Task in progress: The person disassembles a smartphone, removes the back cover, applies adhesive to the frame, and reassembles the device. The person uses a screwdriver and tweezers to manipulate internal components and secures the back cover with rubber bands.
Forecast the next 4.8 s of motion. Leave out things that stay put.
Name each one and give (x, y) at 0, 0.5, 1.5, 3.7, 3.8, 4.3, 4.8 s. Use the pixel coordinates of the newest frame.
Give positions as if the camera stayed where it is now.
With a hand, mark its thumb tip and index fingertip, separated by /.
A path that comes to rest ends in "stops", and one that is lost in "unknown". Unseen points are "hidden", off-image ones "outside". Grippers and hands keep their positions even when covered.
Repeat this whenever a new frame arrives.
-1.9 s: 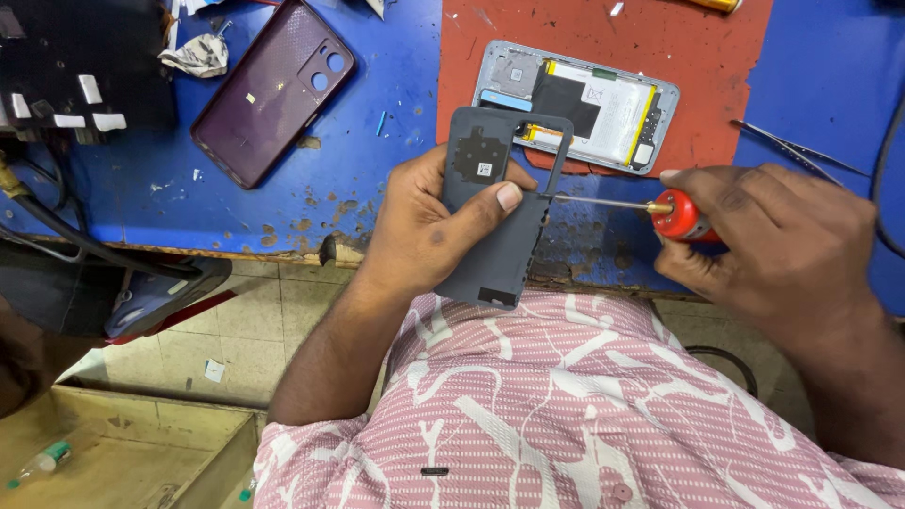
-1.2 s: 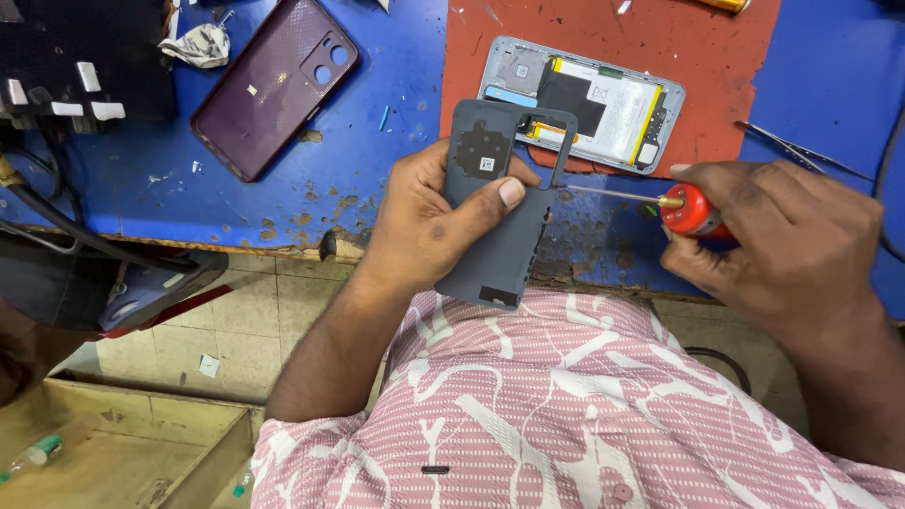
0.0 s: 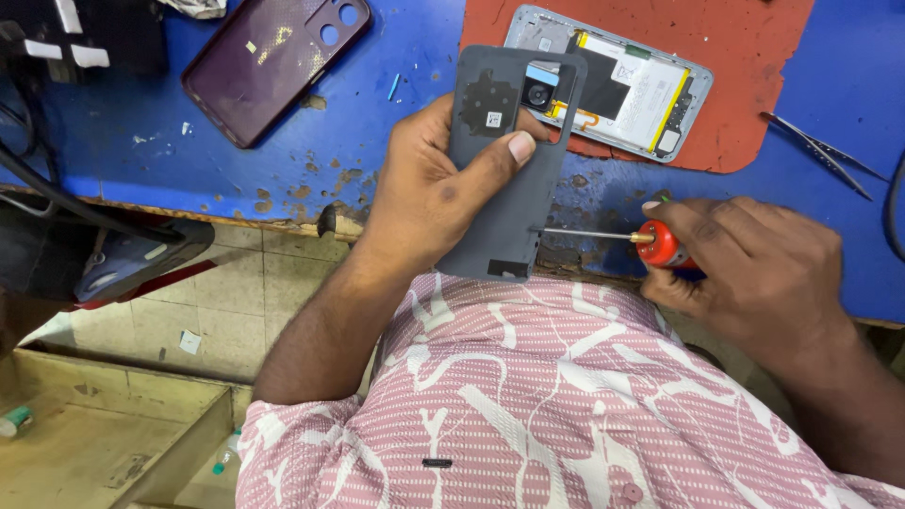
grey phone back cover: (509, 165) (503, 160) (491, 151) (440, 118) stops
red electric screwdriver tool: (662, 245) (649, 253) (644, 267) (877, 65) hidden hidden hidden
blue and white glue tube: hidden hidden hidden hidden (606, 49) (739, 72) (686, 29)
small white glue cap with pin: hidden hidden hidden hidden (372, 63) (537, 89) (567, 175)
left hand: (522, 141)/(531, 129) (514, 135)/(526, 127) (497, 114)/(508, 109) outside (504, 100)/outside (559, 107)/(532, 87) (571, 189)/(552, 171)
right hand: (638, 271)/(663, 208) (635, 273)/(653, 218) (627, 290)/(645, 233) (838, 110)/(879, 35) (786, 153)/(779, 37) (797, 90)/(786, 59) (739, 13)/(730, 6)

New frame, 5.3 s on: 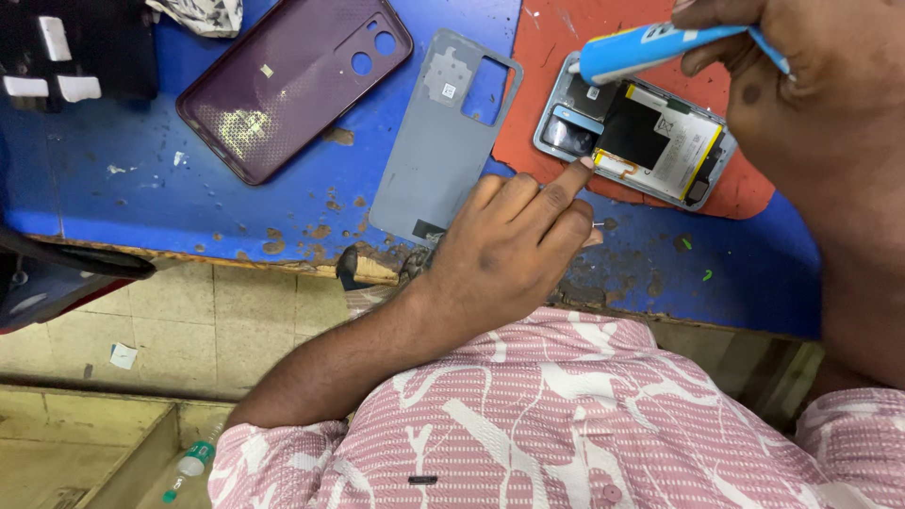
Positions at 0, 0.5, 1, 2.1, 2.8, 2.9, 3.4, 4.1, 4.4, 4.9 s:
blue and white glue tube: (669, 45) (674, 35) (703, 41) (841, 113) (821, 173) (817, 183) (807, 215) (736, 188) (706, 176) (666, 157)
small white glue cap with pin: (593, 225) hidden hidden (586, 206) (582, 201) (581, 201) (578, 200) (565, 207) (546, 195) (545, 186)
left hand: (595, 237)/(570, 225) (591, 236)/(571, 223) (587, 231)/(569, 218) (584, 215)/(574, 200) (587, 209)/(570, 195) (589, 207)/(569, 195) (583, 208)/(564, 195) (570, 209)/(561, 195) (557, 197)/(546, 188) (547, 195)/(540, 194)
right hand: (715, 31)/(701, 25) (746, 29)/(716, 25) (789, 47)/(752, 44) outside/(901, 113) (891, 188)/(867, 159) (888, 198)/(862, 171) (867, 225)/(851, 203) (801, 171)/(786, 182) (773, 159)/(761, 176) (750, 144)/(722, 153)

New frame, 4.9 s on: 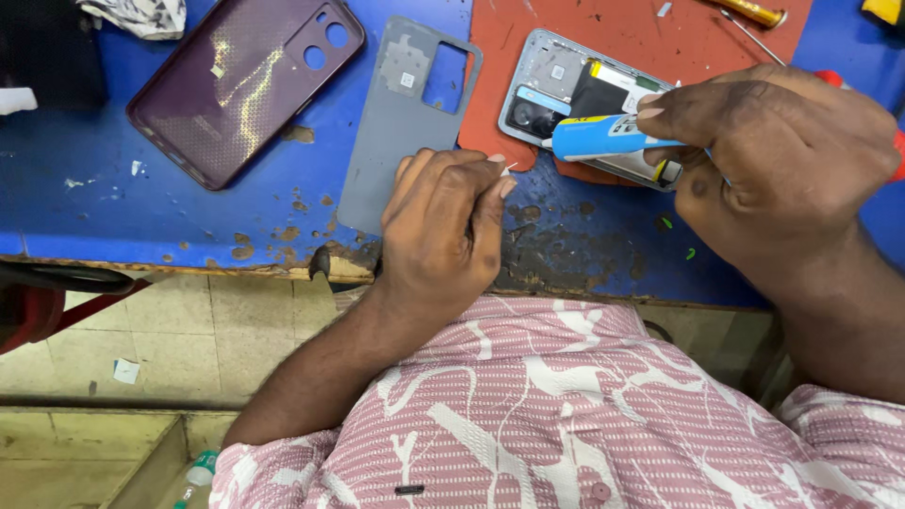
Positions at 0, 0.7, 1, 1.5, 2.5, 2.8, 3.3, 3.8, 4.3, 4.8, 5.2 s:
blue and white glue tube: (626, 133) (586, 101) (599, 66) (634, 9) (663, 177) (662, 182) (661, 186) (652, 189) (652, 189) (654, 190) (653, 225)
small white glue cap with pin: (501, 170) hidden hidden hidden (561, 193) (561, 203) (563, 207) (545, 212) (544, 207) (537, 211) (519, 242)
left hand: (505, 179)/(494, 178) (508, 190)/(501, 187) (505, 193)/(501, 187) (506, 196)/(508, 181) (543, 209)/(536, 200) (547, 217)/(539, 212) (550, 222)/(538, 212) (540, 227)/(528, 210) (535, 222)/(524, 212) (541, 221)/(526, 199) (537, 264)/(512, 228)
right hand: (713, 114)/(681, 125) (669, 82)/(646, 88) (660, 74)/(655, 66) (657, 74)/(684, 37) (705, 174)/(678, 153) (705, 177)/(678, 153) (702, 173)/(674, 153) (687, 175)/(663, 149) (686, 174)/(659, 147) (696, 180)/(673, 159) (673, 220)/(670, 189)

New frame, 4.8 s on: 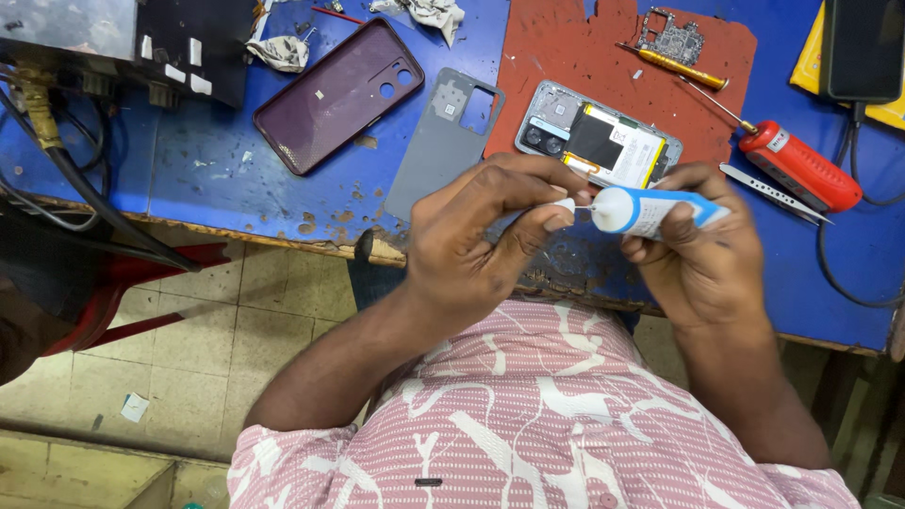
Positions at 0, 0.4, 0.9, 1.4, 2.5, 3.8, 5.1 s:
blue and white glue tube: (653, 213) (653, 227) (419, 125) (331, 73) stops
small white glue cap with pin: (564, 206) (548, 234) (452, 98) hidden (435, 47) stops
metal tweezers: (776, 194) (776, 194) (776, 194) (764, 196) (697, 135) (711, 127) (794, 117)
left hand: (568, 211)/(557, 196) (563, 250)/(545, 221) (464, 155)/(426, 98) (517, 126)/(510, 79) (617, 213)/(613, 170) (617, 215)/(612, 165) (628, 168)/(644, 95)
right hand: (687, 207)/(669, 195) (669, 234)/(666, 214) (678, 203)/(675, 195) (783, 237)/(784, 231) (689, 159)/(706, 150) (674, 153)/(684, 133) (747, 150)/(761, 149)

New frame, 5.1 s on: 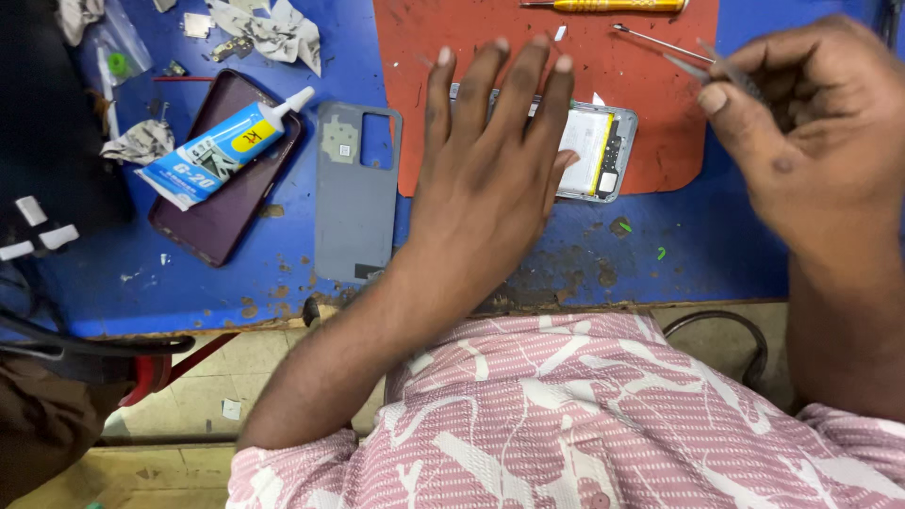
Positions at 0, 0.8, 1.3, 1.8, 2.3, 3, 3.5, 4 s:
blue and white glue tube: (215, 154) (215, 154) (215, 154) (249, 128) (282, 114) (630, 176) (648, 175) (692, 120)
small white glue cap with pin: (300, 98) (300, 98) (300, 98) (286, 105) (299, 67) (456, 185) (508, 197) (430, 138)
metal tweezers: (724, 75) (712, 122) (683, 132) (653, 144) stops
left hand: (566, 155)/(556, 69) (530, 186)/(550, 135) (549, 198)/(578, 135) (262, 164)/(221, 107) (291, 142)/(249, 99) (502, 209)/(481, 155) (525, 205)/(511, 183) (449, 144)/(455, 140)
right hand: (716, 92)/(737, 84) (699, 132)/(719, 123) (692, 155)/(710, 130) (744, 159)/(754, 126) (633, 181)/(657, 158) (684, 175)/(719, 136) (739, 161)/(782, 122) (730, 122)/(748, 113)

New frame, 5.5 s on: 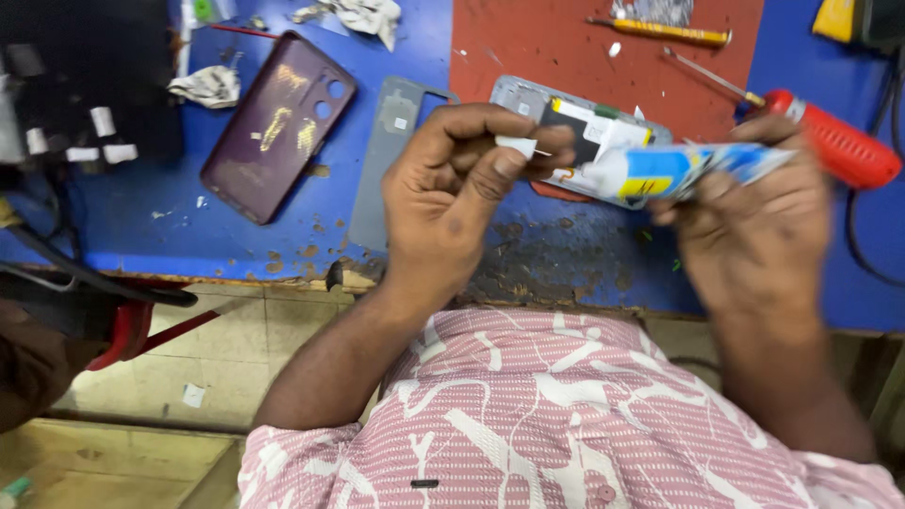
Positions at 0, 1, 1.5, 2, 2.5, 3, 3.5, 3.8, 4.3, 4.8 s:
blue and white glue tube: (686, 170) (650, 174) (672, 176) (674, 184) (674, 179) (671, 180) (671, 183) (658, 201) (340, 107) (304, 80)
small white glue cap with pin: (516, 146) (531, 171) (525, 163) (531, 172) (518, 180) (528, 178) (530, 176) (522, 203) (366, 60) (327, 17)
left hand: (516, 156)/(524, 128) (528, 177)/(528, 166) (521, 169)/(517, 151) (516, 168)/(515, 161) (498, 178)/(507, 173) (509, 177)/(515, 177) (513, 181)/(518, 177) (527, 210)/(534, 181) (400, 152)/(334, 51) (331, 108)/(289, 37)
right hand: (720, 181)/(744, 159) (676, 179)/(688, 164) (703, 185)/(745, 171) (700, 205)/(752, 185) (709, 190)/(745, 176) (708, 190)/(740, 176) (709, 198)/(743, 175) (695, 208)/(731, 184) (663, 145)/(672, 98) (615, 193)/(627, 130)

